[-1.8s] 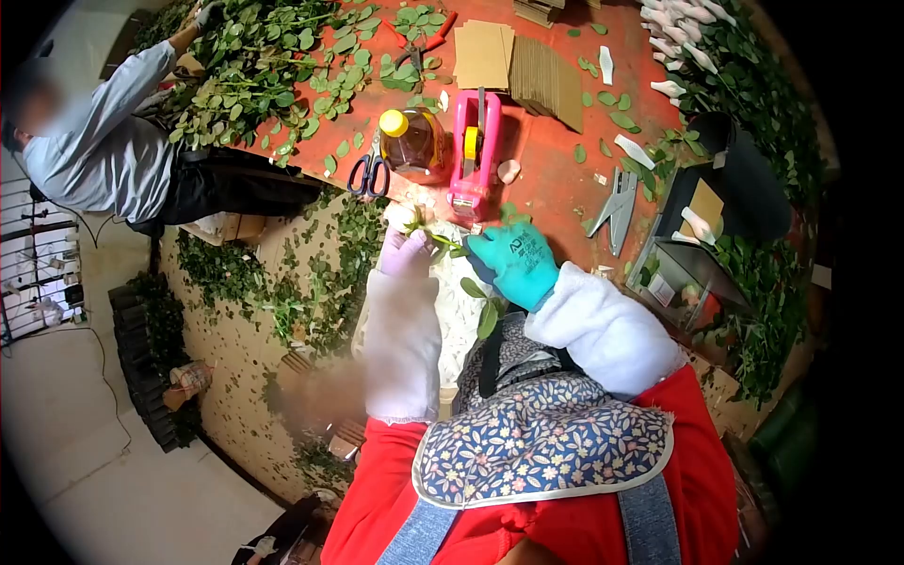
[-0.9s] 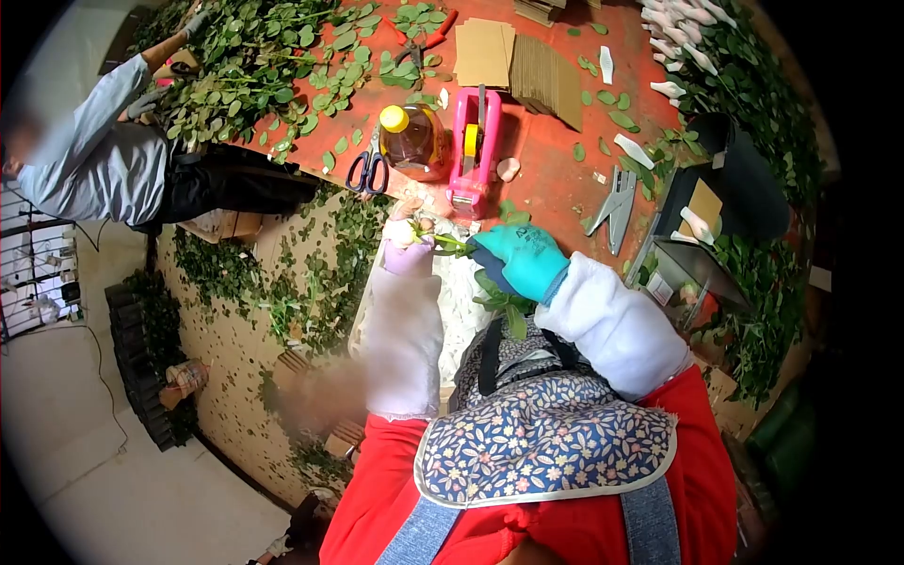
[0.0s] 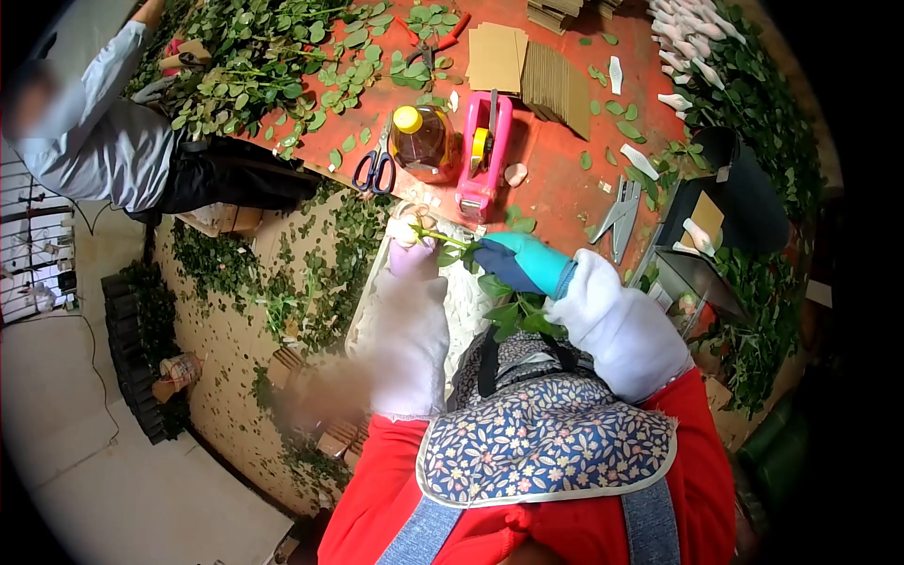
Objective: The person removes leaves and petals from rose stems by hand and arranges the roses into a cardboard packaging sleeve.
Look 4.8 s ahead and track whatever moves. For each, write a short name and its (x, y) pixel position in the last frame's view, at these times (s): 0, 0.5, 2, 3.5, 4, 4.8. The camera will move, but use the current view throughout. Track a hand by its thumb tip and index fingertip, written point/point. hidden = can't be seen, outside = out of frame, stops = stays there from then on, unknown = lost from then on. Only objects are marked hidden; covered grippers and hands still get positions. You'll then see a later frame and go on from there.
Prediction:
pale pink rose with bare bloom: (463, 246) (460, 250) (473, 247) (486, 258) stops
left hand: (433, 242)/(425, 203) (429, 241)/(414, 217) (449, 244)/(421, 223) (458, 253)/(442, 233) (449, 255)/(437, 233) (455, 243)/(454, 251)
right hand: (474, 261)/(470, 256) (471, 264)/(467, 259) (497, 265)/(492, 252) (502, 267)/(500, 258) stops

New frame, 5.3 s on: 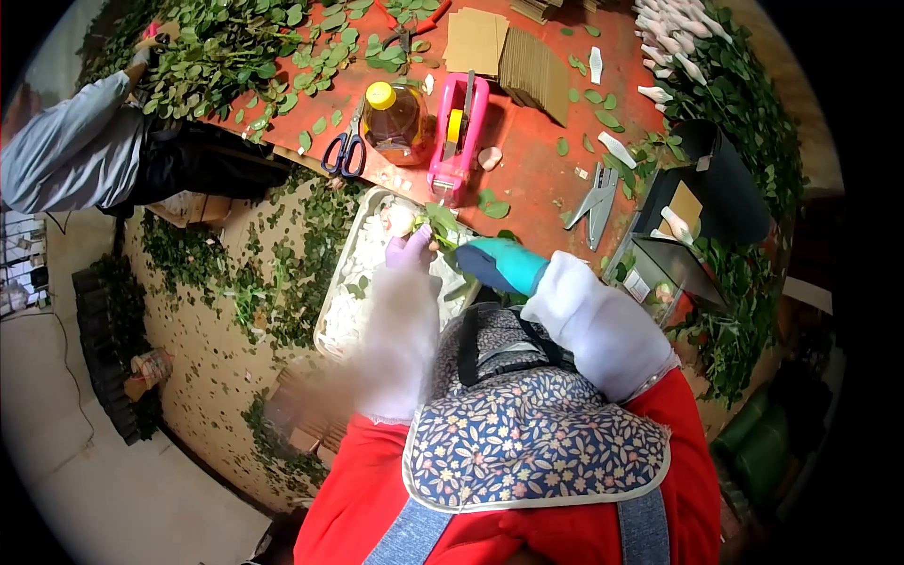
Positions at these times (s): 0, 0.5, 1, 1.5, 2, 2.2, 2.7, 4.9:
pale pink rose with bare bloom: (452, 249) (454, 251) (456, 247) (454, 242) (453, 250) (452, 256) (488, 253) (475, 247)
left hand: (427, 224)/(426, 226) (428, 223)/(429, 215) (425, 235)/(419, 211) (424, 217)/(403, 206) (435, 214)/(412, 197) (423, 216)/(403, 199) (425, 222)/(425, 211) unknown
right hand: (461, 262)/(454, 255) (458, 266)/(451, 263) (468, 259)/(467, 256) (451, 245)/(449, 232) (452, 234)/(442, 242) (461, 282)/(456, 283) (499, 280)/(496, 270) (500, 278)/(504, 270)

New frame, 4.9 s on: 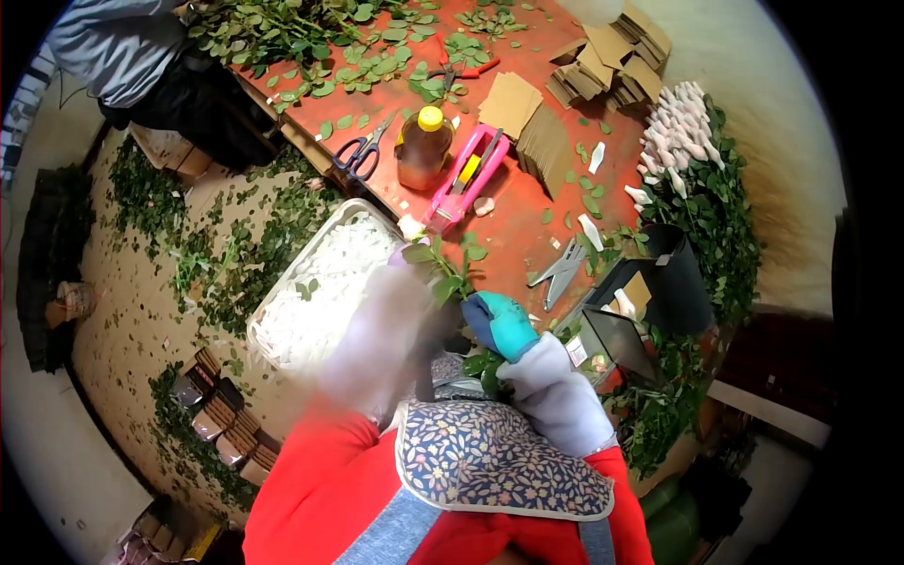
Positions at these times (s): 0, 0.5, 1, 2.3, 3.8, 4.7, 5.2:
pale pink rose with bare bloom: (453, 277) (453, 273) (452, 284) (462, 272) (517, 429) (583, 498) (601, 457)
right hand: (468, 309)/(472, 304) (461, 304)/(464, 303) (462, 304)/(464, 294) (469, 180)/(475, 159) (523, 447)/(531, 440) (583, 517)/(583, 502) (614, 468)/(625, 459)

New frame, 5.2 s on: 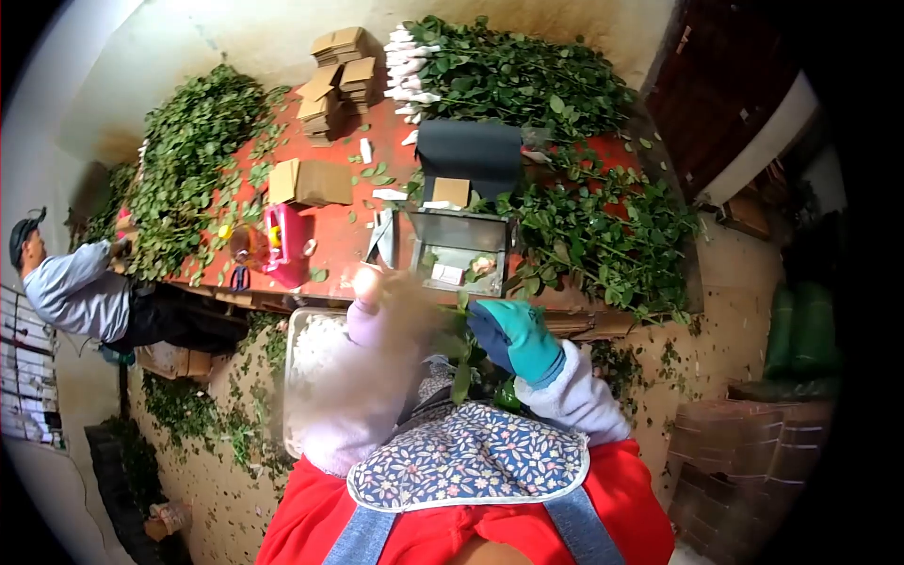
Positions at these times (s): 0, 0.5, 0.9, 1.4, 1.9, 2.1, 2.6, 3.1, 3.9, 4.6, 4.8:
pale pink rose with bare bloom: (455, 328) (660, 230) (521, 207) (503, 241) (500, 236) (505, 230) (527, 227) (527, 227) (527, 227) (527, 227) hidden
leafy rose with white net sleeve: hidden hidden hidden hidden (597, 159) (597, 159) (608, 175) (494, 113) (484, 100) hidden hidden
leafy rose with white net sleeve: hidden hidden hidden hidden hidden hidden hidden (496, 88) (482, 51) (473, 78) (489, 159)
left hand: (393, 300)/(400, 279) (394, 188)/(410, 192) (434, 208)/(445, 202) (433, 216)/(442, 213) (450, 199)/(459, 194) (459, 184)/(471, 178) (476, 155)/(491, 145) (446, 195)/(454, 186) (447, 189)/(455, 185) (443, 172)/(450, 171) (432, 209)/(441, 203)
right hand: (478, 326)/(473, 308) (650, 232)/(647, 207) (518, 169)/(512, 169) (511, 209)/(506, 223) (503, 217)/(513, 214) (507, 213)/(515, 211) (610, 181)/(605, 172) (510, 122)/(499, 114) (481, 59)/(480, 52) (506, 75)/(491, 62) (522, 146)/(513, 138)

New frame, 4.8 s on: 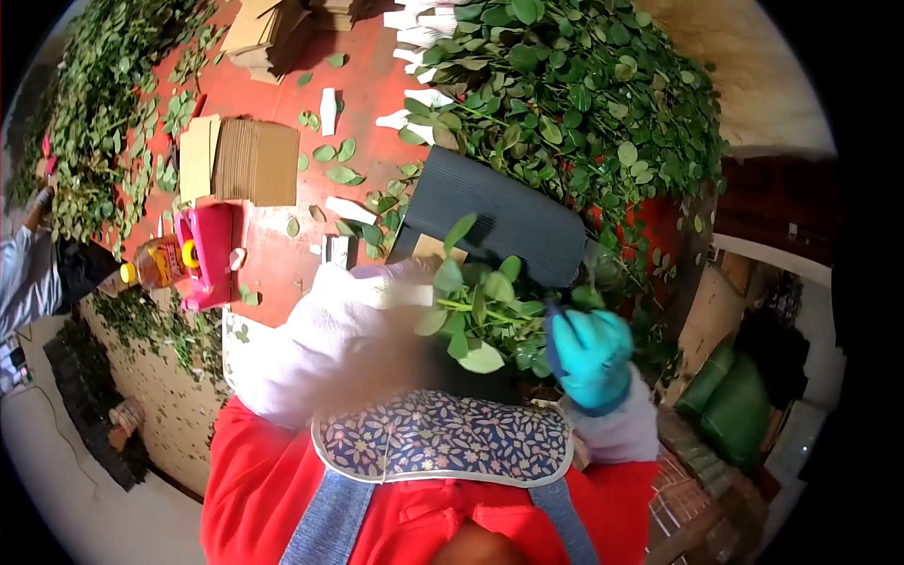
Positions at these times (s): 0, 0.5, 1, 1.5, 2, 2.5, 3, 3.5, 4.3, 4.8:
leafy rose with white net sleeve: (508, 314) (509, 304) (533, 310) (533, 310) (533, 310) (533, 310) (533, 310) (533, 310) hidden hidden
leafy rose with white net sleeve: hidden hidden (601, 304) (527, 167) (530, 139) hidden hidden hidden hidden hidden
leafy rose with white net sleeve: hidden hidden hidden (560, 88) (554, 62) (540, 76) (539, 88) (542, 129) hidden hidden
leafy pale pink rose: hidden hidden hidden hidden hidden hidden hidden (749, 57) (515, 285) (510, 286)
left hand: (405, 303)/(419, 291) (426, 294)/(439, 280) (482, 284)/(484, 269) unknown
right hand: (562, 324)/(559, 305) (534, 320)/(529, 291) (601, 320)/(601, 293) (523, 167)/(521, 157) (568, 58)/(574, 49) (594, 85)/(589, 58) (571, 73)/(572, 60) (745, 62)/(737, 51) (531, 300)/(525, 295) (530, 292)/(527, 277)

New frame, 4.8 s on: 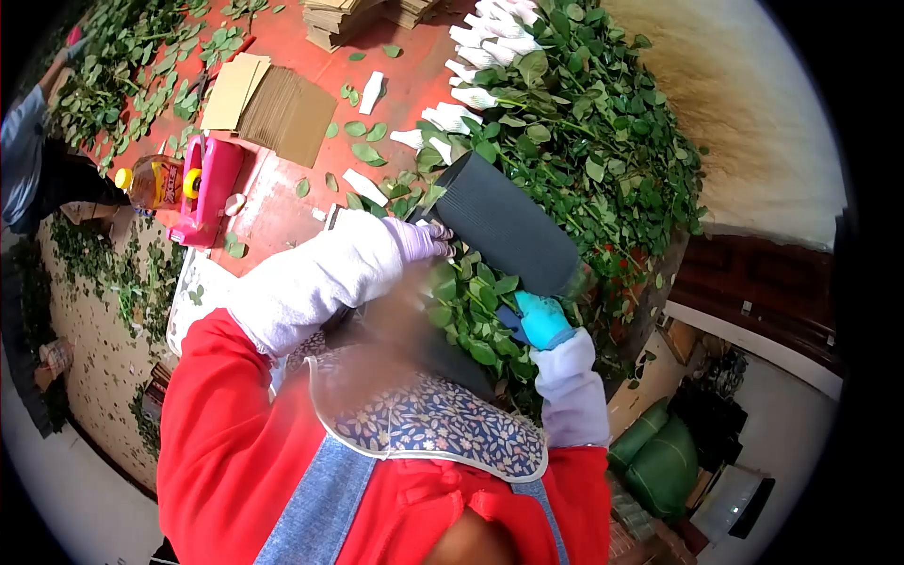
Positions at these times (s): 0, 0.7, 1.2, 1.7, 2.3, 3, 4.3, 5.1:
leafy pale pink rose: (497, 294) (521, 317) hidden hidden hidden hidden hidden hidden
leafy rose with white net sleeve: (565, 134) (569, 117) (560, 249) (496, 285) (514, 291) (513, 300) (493, 301) (492, 289)
left hand: (433, 261)/(451, 239) (429, 264)/(448, 245) (421, 273)/(441, 256) (421, 275)/(438, 254) (432, 264)/(446, 251) (424, 263)/(445, 252) (430, 239)/(429, 241) (393, 279)/(384, 268)
right hand: (512, 304)/(510, 291) (578, 134)/(579, 114) (590, 269)/(588, 237) (512, 303)/(515, 289) (529, 305)/(529, 297) (519, 332)/(532, 307) (469, 284)/(474, 263) (466, 302)/(471, 283)

